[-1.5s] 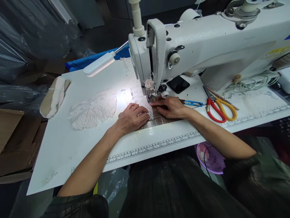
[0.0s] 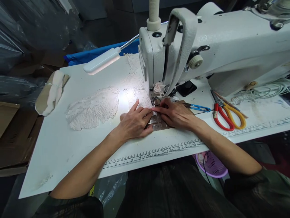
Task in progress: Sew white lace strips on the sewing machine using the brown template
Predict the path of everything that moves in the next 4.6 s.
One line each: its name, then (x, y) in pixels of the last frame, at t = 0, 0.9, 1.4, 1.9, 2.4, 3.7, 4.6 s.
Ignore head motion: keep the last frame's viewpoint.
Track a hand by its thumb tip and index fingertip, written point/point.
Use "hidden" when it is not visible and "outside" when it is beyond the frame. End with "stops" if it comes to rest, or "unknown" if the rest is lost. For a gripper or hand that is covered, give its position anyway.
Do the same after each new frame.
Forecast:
white lace strip: (144, 101) (142, 97) (141, 95) (142, 92) (140, 96) stops
left hand: (152, 124)/(153, 116) (154, 120)/(153, 108) (154, 118)/(154, 105) (153, 116)/(149, 99) (114, 104)/(108, 107) (137, 124)/(133, 112) (150, 124)/(143, 113)
right hand: (160, 114)/(152, 109) (162, 112)/(154, 108) (165, 103)/(158, 104) (163, 112)/(158, 104) (164, 114)/(158, 104) (162, 129)/(164, 129) (149, 111)/(148, 113)

